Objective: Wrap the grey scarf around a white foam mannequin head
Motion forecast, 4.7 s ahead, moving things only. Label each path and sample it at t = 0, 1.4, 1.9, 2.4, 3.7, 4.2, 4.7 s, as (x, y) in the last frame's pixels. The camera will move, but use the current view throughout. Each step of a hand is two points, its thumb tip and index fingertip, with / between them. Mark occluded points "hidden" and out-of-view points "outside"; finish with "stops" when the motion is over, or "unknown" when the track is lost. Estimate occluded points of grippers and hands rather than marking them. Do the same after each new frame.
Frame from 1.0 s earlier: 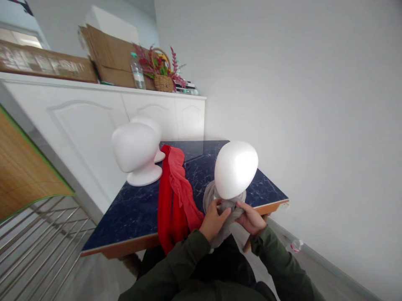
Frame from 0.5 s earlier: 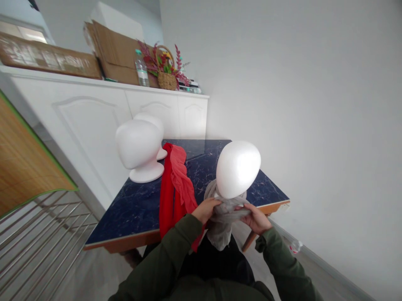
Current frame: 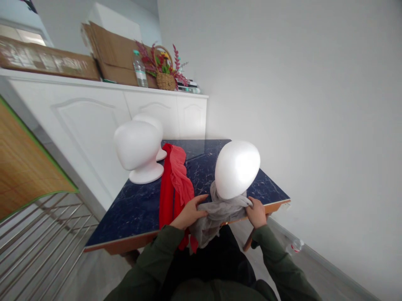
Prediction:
white foam mannequin head: (236, 171) hidden (235, 137) stops
grey scarf: (221, 212) hidden (230, 166) (224, 163) (228, 166) stops
coral pink scarf: (182, 184) (182, 184) (182, 184) (182, 184) (202, 187) (201, 186) (210, 184)
red scarf: (168, 196) (168, 196) (168, 196) (168, 196) (167, 187) (165, 186) (169, 190)
left hand: (208, 213)/(208, 196) (212, 192)/(216, 185) (212, 193)/(216, 187) (211, 184)/(214, 184) (181, 178)/(182, 174) (201, 186)/(205, 183) (193, 181)/(193, 181)

